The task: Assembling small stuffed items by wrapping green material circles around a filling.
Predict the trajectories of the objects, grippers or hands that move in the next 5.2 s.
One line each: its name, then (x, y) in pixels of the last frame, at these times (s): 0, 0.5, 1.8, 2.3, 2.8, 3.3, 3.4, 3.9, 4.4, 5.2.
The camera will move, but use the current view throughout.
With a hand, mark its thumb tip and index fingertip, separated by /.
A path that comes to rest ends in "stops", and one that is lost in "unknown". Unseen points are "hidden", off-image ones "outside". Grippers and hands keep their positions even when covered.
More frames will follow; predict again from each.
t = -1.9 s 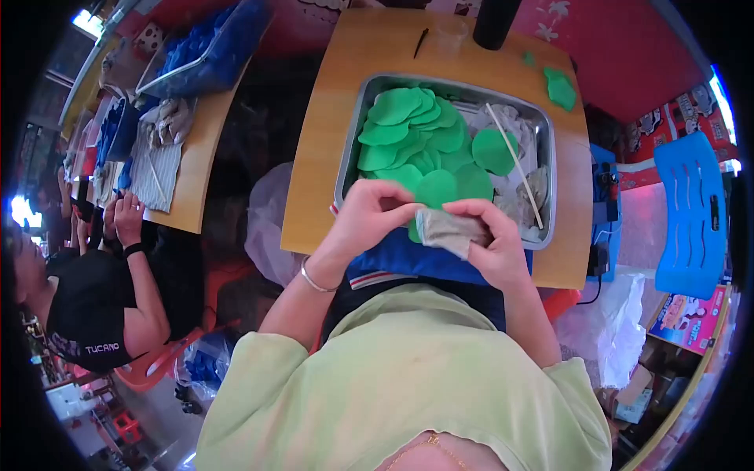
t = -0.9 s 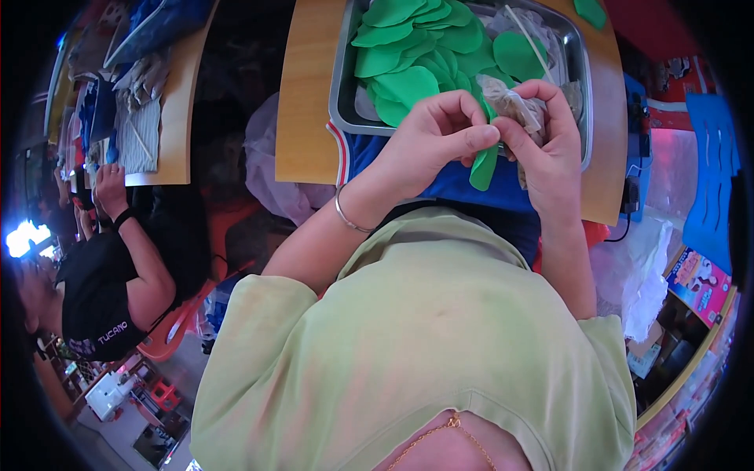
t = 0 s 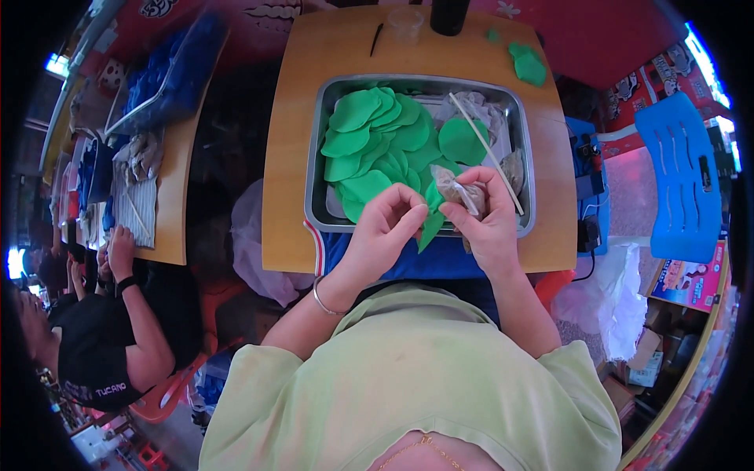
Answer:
beige fabric piece: (461, 194) (461, 194) (455, 218) (454, 227) (461, 206) (454, 206) (452, 205) (450, 200) (453, 201) (461, 193)
green material circle: (431, 214) (433, 209) (428, 206) (426, 214) (433, 197) (427, 188) (429, 186) (429, 186) (433, 180) (437, 180)
left hand: (430, 209)/(423, 210) (428, 202)/(422, 194) (430, 197)/(428, 199) (439, 207)/(432, 206) (437, 200)/(436, 201) (434, 197)/(430, 193) (432, 195)/(428, 192) (429, 196)/(425, 192) (437, 194)/(433, 191) (442, 199)/(438, 195)
right hand: (446, 205)/(463, 177) (444, 203)/(459, 169) (449, 214)/(460, 202) (446, 228)/(446, 205) (452, 206)/(456, 196) (447, 208)/(446, 180) (445, 206)/(445, 182) (439, 200)/(446, 181) (455, 202)/(458, 185) (446, 190)/(459, 179)

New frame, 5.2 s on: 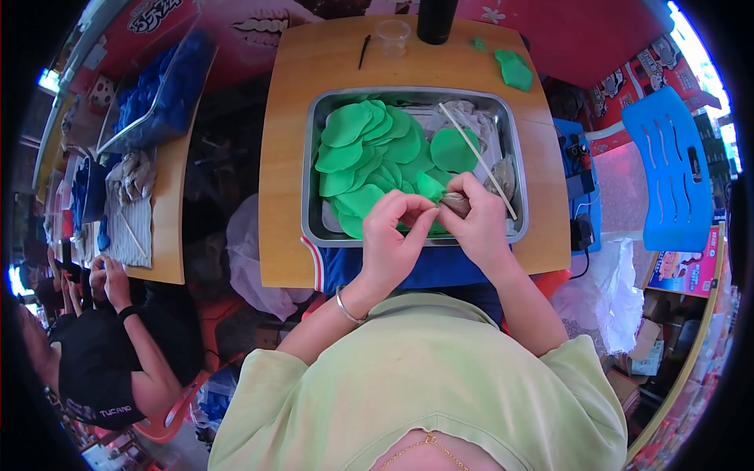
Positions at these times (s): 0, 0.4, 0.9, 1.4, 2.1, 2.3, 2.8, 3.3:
right hand: (440, 201)/(452, 189) (452, 221)/(445, 192) (454, 216)/(453, 194) (445, 205)/(449, 191) stops

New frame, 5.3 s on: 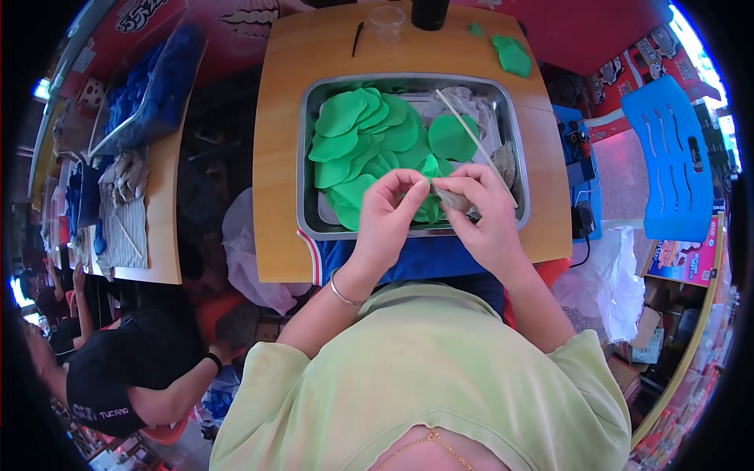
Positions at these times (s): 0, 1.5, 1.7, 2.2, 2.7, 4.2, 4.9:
left hand: (431, 182)/(430, 181) (439, 194)/(436, 193) (431, 187)/(430, 184) (439, 195)/(437, 192) (436, 187)/(434, 183) (435, 195)/(431, 191) (431, 186)/(430, 183)
right hand: (451, 205)/(446, 180) (447, 196)/(453, 179) (450, 196)/(452, 178) (453, 192)/(459, 176) (448, 200)/(455, 193) (446, 195)/(452, 187) (450, 200)/(452, 180)

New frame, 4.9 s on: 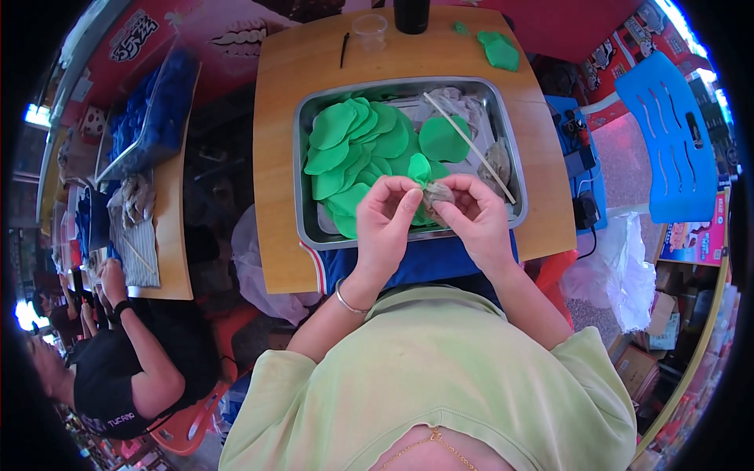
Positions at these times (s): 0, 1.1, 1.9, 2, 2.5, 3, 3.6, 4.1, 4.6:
beige fabric piece: (438, 197) (452, 196) (438, 193) (434, 193) (411, 210) (417, 207) (411, 205) (414, 205) (406, 207)
green material circle: (419, 177) (431, 193) (424, 205) (419, 208) (406, 214) (401, 218) stops
left hand: (421, 190)/(420, 187) (447, 215)/(433, 182) (413, 204)/(412, 194) (408, 207)/(407, 196) (403, 218)/(398, 210) (395, 216)/(391, 211) stops
right hand: (442, 203)/(443, 182) (455, 181)/(449, 164) (437, 198)/(443, 188) (433, 198)/(438, 187) (420, 208)/(416, 193) (421, 217)/(416, 196) (413, 212)/(402, 187) (421, 213)/(411, 192) (417, 210)/(403, 191)

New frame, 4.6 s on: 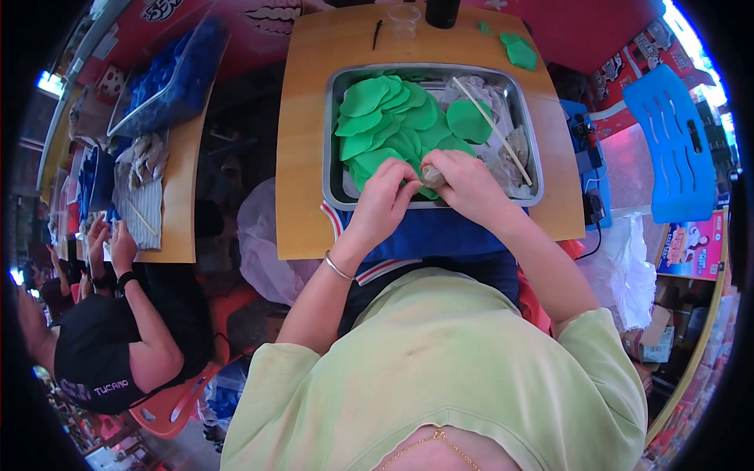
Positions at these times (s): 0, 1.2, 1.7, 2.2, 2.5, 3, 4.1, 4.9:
beige fabric piece: (432, 175) (441, 181) (450, 186) (449, 187) (447, 182) (441, 184) (463, 154) (450, 159)
green material circle: (424, 188) (421, 187) (436, 189) (436, 188) (434, 189) (433, 186) (449, 170) (453, 173)
left hand: (418, 183)/(417, 177) (428, 198)/(435, 195) (429, 198)/(434, 192) (427, 188)/(431, 181) (425, 188)/(430, 182) (426, 184)/(427, 180) (447, 152)/(445, 148) (444, 165)/(443, 158)
right hand: (442, 180)/(430, 160) (447, 190)/(440, 164) (458, 192)/(448, 176) (454, 189)/(452, 178) (451, 185)/(453, 173) (449, 186)/(448, 178) (470, 161)/(470, 140) (468, 162)/(465, 154)

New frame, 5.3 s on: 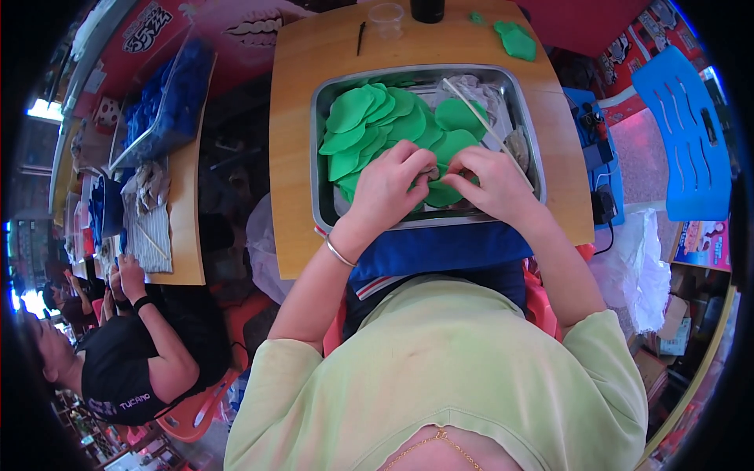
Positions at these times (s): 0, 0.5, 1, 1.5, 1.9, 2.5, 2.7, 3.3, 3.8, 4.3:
beige fabric piece: (431, 173) (437, 174) (437, 177) (436, 180) (436, 183) (463, 184) (472, 184) (499, 185) stops
green material circle: (442, 190) (443, 189) (441, 190) (439, 192) (438, 193) (443, 185) (446, 177) (450, 178) (444, 177) (444, 172)
left hand: (428, 177)/(430, 170) (429, 178)/(433, 172) (428, 178)/(433, 172) (433, 182)/(436, 175) (440, 182)/(431, 167) (442, 179)/(437, 166) (449, 188)/(446, 169) (433, 188)/(442, 177) (426, 183)/(428, 170) (423, 183)/(429, 169)
right hand: (457, 178)/(461, 168) (451, 177)/(457, 170) (458, 174)/(459, 166) (456, 182)/(455, 172) (454, 177)/(454, 170) (457, 165)/(461, 159) (468, 159)/(469, 155) (507, 240)/(500, 226) (517, 252)/(515, 243) (509, 249)/(506, 242)

